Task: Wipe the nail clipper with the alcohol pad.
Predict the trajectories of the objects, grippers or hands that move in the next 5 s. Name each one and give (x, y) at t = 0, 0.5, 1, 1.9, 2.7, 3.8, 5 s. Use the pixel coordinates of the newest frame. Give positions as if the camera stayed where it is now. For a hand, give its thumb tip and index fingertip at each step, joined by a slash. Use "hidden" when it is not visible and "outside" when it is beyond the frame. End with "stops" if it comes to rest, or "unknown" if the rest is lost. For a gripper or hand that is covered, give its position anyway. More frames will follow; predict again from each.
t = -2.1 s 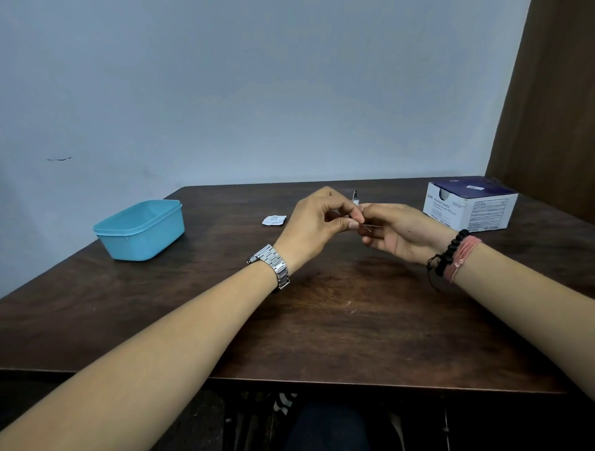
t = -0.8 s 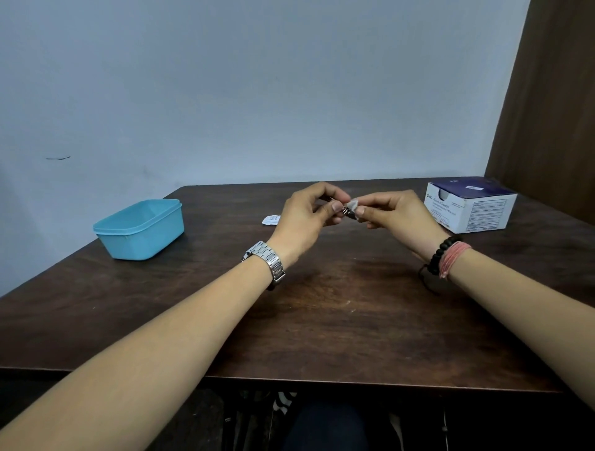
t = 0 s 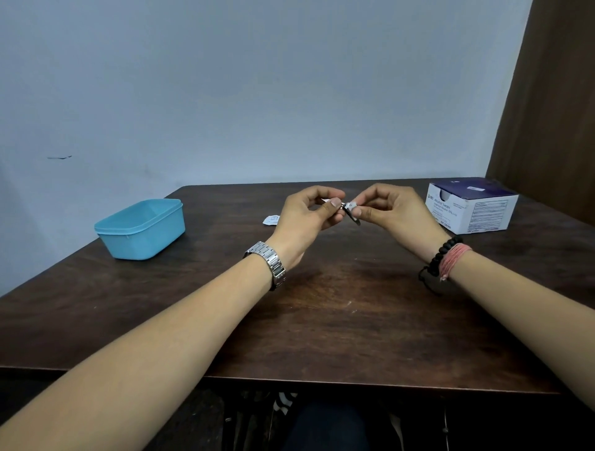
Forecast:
white alcohol pad: (351, 206) (350, 211) (347, 208) (362, 220) (370, 208) (370, 217) (356, 213)
right hand: (352, 213)/(353, 209) (353, 214)/(357, 207) (352, 208)/(354, 202) (361, 215)/(359, 214) (373, 205)/(368, 210) (362, 219)/(360, 222) (357, 213)/(353, 211)

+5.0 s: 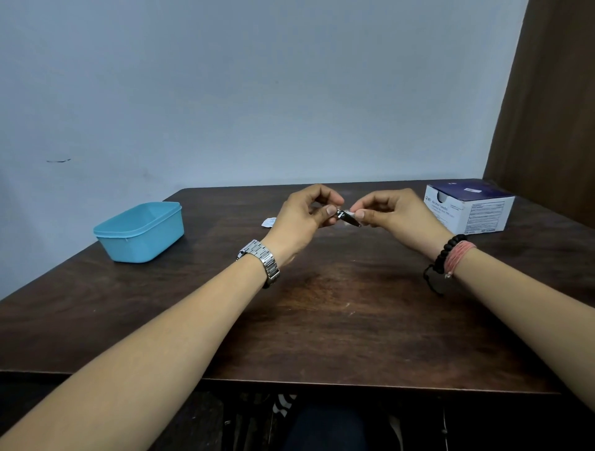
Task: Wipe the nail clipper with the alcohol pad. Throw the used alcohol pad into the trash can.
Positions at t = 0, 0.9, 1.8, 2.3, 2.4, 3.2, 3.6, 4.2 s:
metal nail clipper: (347, 218) (345, 209) (359, 215) (350, 198) (347, 197) (342, 204) (341, 202) (197, 169)
left hand: (332, 208)/(341, 204) (331, 205)/(339, 200) (346, 216)/(366, 201) (341, 203)/(350, 192) (340, 202)/(347, 192) (334, 191)/(337, 195) (333, 193)/(335, 194) (204, 163)/(206, 157)
right hand: (356, 215)/(352, 213) (356, 211)/(353, 204) (365, 212)/(361, 211) (366, 217)/(364, 215) (365, 217)/(361, 215) (359, 212)/(354, 209) (358, 215)/(354, 208) (359, 213)/(361, 206)

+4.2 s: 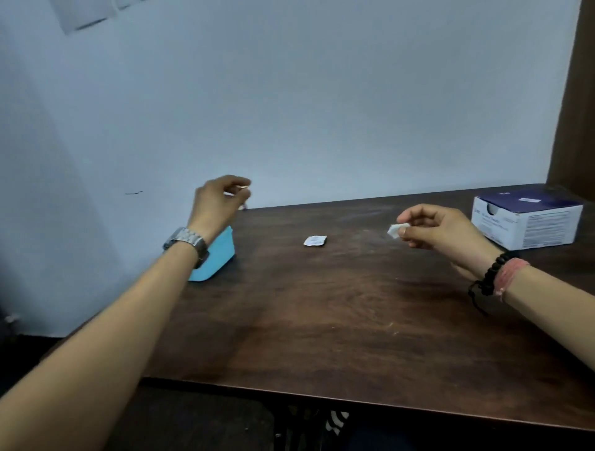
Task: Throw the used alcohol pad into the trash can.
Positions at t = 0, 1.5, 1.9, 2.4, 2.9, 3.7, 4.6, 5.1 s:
white alcohol pad: (397, 231) (385, 234) (390, 232) (394, 236) hidden hidden hidden hidden
white printed pad wrapper: (315, 241) (366, 228) (381, 232) (387, 237) (383, 231) (392, 229) (388, 233) (386, 234)
left hand: (249, 191)/(251, 185) (362, 231)/(363, 225) (388, 240)/(390, 229) (389, 232)/(390, 224) (383, 230)/(383, 220) (399, 227)/(395, 225) (391, 226)/(388, 223) (389, 228)/(386, 222)
right hand: (398, 231)/(399, 224) (388, 233)/(392, 229) (393, 228)/(403, 226) (394, 232)/(398, 224) (396, 232)/(388, 219) (399, 217)/(400, 221) (393, 229)/(398, 221) (393, 227)/(397, 223)

